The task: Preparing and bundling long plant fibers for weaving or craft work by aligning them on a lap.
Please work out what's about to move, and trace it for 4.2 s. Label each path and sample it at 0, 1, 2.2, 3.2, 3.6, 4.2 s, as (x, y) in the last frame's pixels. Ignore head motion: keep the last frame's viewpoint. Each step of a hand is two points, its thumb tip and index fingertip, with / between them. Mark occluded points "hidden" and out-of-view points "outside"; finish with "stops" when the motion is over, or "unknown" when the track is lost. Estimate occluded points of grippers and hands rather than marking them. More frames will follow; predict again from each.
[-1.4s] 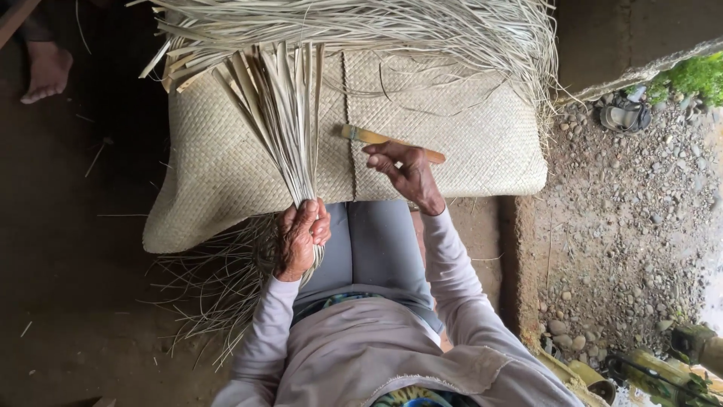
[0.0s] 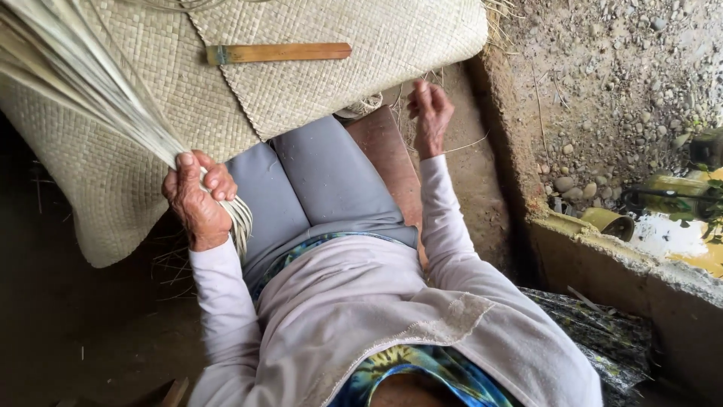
bundle of long pale plant fibers: (119, 113) (103, 186) (215, 160) (223, 162) (230, 159) (266, 163)
left hand: (186, 153)/(208, 167) (151, 209)/(176, 214) (238, 213)/(253, 223) (246, 212)/(262, 222) (251, 210)/(263, 221) (280, 230)/(281, 240)
right hand: (419, 85)/(412, 90) (284, 190)/(279, 177) (243, 201)/(245, 208) (245, 192)/(253, 204) (253, 182)/(259, 189) (244, 203)/(238, 219)

